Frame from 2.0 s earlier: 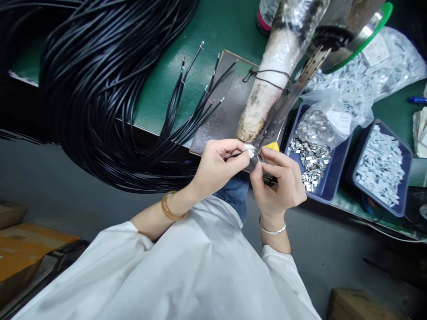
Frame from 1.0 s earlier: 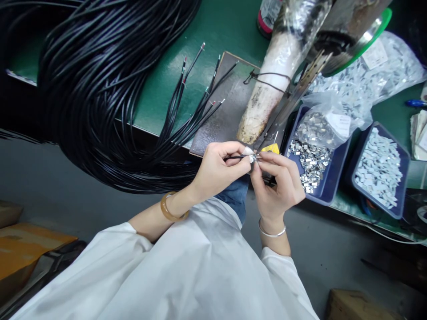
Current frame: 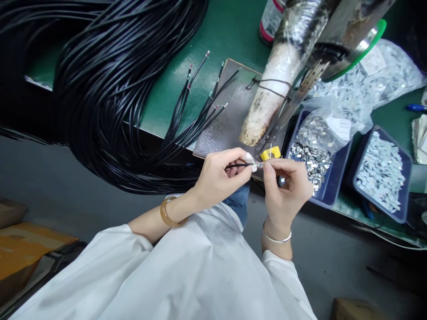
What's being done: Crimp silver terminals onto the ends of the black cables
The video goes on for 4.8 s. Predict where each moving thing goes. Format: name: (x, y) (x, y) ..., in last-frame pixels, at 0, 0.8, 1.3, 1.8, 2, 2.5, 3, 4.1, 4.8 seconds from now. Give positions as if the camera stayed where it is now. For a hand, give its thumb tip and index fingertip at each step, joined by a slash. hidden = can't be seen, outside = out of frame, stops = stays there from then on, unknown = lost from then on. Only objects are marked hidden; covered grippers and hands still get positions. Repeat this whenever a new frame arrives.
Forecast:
black cable: (238, 165) (237, 161) (237, 167) (234, 170) (233, 175) (234, 164) (237, 161) hidden hidden
black cable: (216, 115) (216, 115) (216, 115) (216, 115) (216, 115) (216, 115) (216, 115) (213, 112) (232, 174)
thin silver solder wire: (270, 150) (272, 148) (271, 152) (279, 154) (283, 155) (293, 158) (277, 143) (331, 185) (321, 139)
left hand: (253, 168)/(254, 169) (254, 160)/(254, 165) (255, 168)/(256, 171) (251, 173)/(253, 180) (248, 175)/(256, 174) (251, 165)/(256, 164) (255, 160)/(259, 161) (225, 112)/(220, 112) (252, 184)/(252, 182)
right hand: (265, 165)/(266, 166) (259, 164)/(259, 166) (261, 168)/(262, 170) (267, 175)/(270, 172) (256, 175)/(257, 173) (287, 175)/(298, 169) (260, 165)/(263, 167) (318, 198)/(317, 195) (306, 169)/(305, 172)

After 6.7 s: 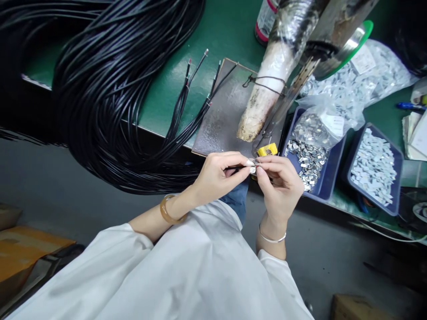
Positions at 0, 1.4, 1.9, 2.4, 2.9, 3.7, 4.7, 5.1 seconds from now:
black cable: (236, 167) (235, 156) (235, 154) (235, 160) (233, 165) (234, 156) stops
silver terminal: (257, 164) (253, 155) (256, 152) (259, 159) (256, 160) (255, 155) stops
thin silver solder wire: (270, 144) (258, 164) (259, 158) (263, 163) (262, 163) (255, 163) (272, 138) (272, 138)
left hand: (252, 167)/(253, 172) (250, 158)/(249, 164) (250, 158)/(252, 160) (252, 166)/(251, 170) (252, 169)/(250, 173) (250, 159)/(251, 164) (251, 157)/(249, 164) (254, 159)/(251, 165)

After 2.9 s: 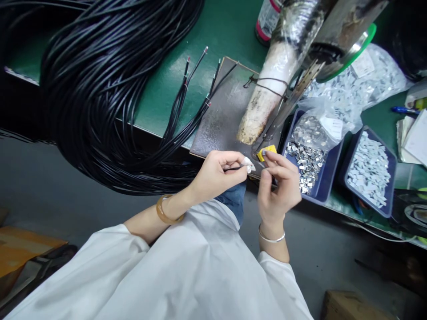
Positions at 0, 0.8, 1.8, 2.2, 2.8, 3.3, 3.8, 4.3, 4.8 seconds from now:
black cable: (233, 168) (234, 159) (234, 158) (235, 161) (236, 162) (235, 162) (233, 163) (234, 160) (231, 158)
thin silver solder wire: (262, 166) (255, 166) (273, 141) (273, 141) (275, 143) (275, 140) (276, 140) (271, 143) (271, 144)
left hand: (251, 172)/(250, 176) (250, 162)/(250, 167) (251, 160)/(249, 167) (254, 162)/(250, 168) (247, 161)/(248, 169) (247, 157)/(253, 162) (244, 159)/(247, 166) (246, 157)/(252, 162) (247, 160)/(247, 164)
right hand: (263, 173)/(265, 169) (254, 171)/(256, 172) (255, 166)/(258, 168) (255, 167)/(259, 168) (257, 165)/(258, 166) (256, 163)/(258, 164) (253, 165)/(256, 169) (256, 161)/(258, 162) (256, 164)/(257, 165)

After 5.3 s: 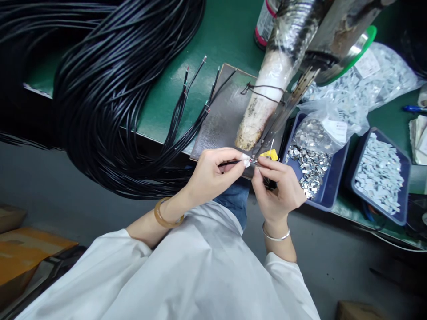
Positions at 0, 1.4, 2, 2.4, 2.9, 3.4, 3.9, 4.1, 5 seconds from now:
black cable: (230, 163) (227, 167) (234, 166) (232, 167) (234, 168) (234, 169) (235, 170) (232, 172) (228, 179)
silver terminal: (254, 161) (253, 165) (254, 160) (251, 161) (255, 162) (255, 161) (255, 163) (256, 169) (250, 176)
left hand: (248, 164)/(249, 167) (246, 170)/(250, 174) (245, 162)/(253, 165) (241, 163)/(248, 169) (244, 163)/(251, 168) (244, 163)/(251, 166) (243, 166)/(252, 168) (242, 171)/(246, 176) (245, 181)/(249, 182)
right hand: (255, 169)/(256, 171) (255, 174)/(255, 175) (253, 169)/(254, 165) (250, 171)/(251, 172) (253, 172)/(255, 176) (254, 172)/(256, 176) (254, 174)/(255, 178) (264, 178)/(267, 180) (254, 176)/(253, 179)

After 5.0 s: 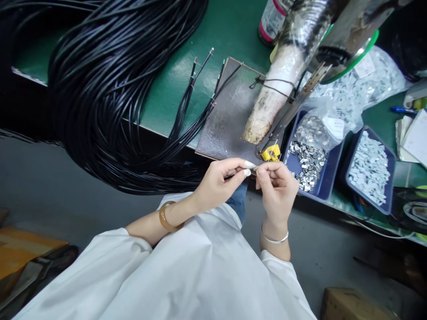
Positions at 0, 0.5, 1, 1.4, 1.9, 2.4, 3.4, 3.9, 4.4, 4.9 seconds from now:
black cable: (235, 172) (237, 163) (239, 159) (239, 160) (240, 198) hidden hidden hidden hidden hidden
black cable: hidden hidden hidden hidden hidden (199, 112) (236, 169) (240, 171) (240, 172) (237, 174)
silver terminal: (256, 169) (263, 160) (263, 156) (263, 156) (254, 196) hidden hidden hidden hidden hidden
silver terminal: hidden hidden hidden hidden hidden hidden (304, 165) (263, 166) (260, 167) (259, 169)
thin silver solder wire: (274, 148) (278, 148) (277, 142) (281, 141) (277, 147) (331, 185) (312, 112) (274, 145) (274, 144) (273, 149)
left hand: (252, 173)/(255, 175) (257, 163)/(258, 166) (256, 159)/(258, 161) (257, 159)/(259, 161) (250, 199)/(250, 203) (206, 108)/(205, 108) (256, 172)/(251, 169) (264, 177)/(259, 176) (257, 172)/(258, 176) (258, 175)/(254, 179)
right hand: (260, 169)/(259, 172) (262, 168)/(265, 170) (260, 163)/(263, 164) (261, 165)/(266, 168) (280, 168)/(286, 169) (347, 204)/(355, 186) (305, 165)/(307, 171) (263, 169)/(262, 169) (262, 172)/(261, 170) (260, 172)/(259, 170)

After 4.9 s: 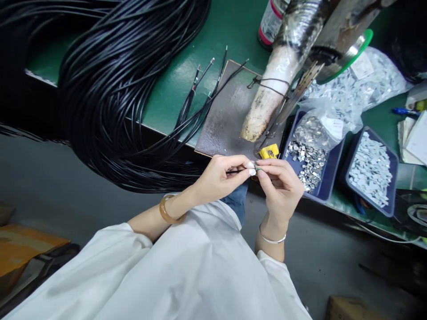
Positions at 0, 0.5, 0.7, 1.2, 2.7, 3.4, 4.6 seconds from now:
black cable: (235, 172) (234, 171) (236, 174) (234, 168) (235, 155) stops
silver terminal: (257, 167) (255, 166) (256, 167) (254, 164) (257, 152) stops
thin silver solder wire: (270, 148) (268, 147) (273, 146) (265, 146) (259, 160) stops
left hand: (255, 173)/(252, 177) (252, 172)/(252, 176) (252, 172)/(256, 177) (258, 171)/(251, 172) (253, 157)/(252, 161) stops

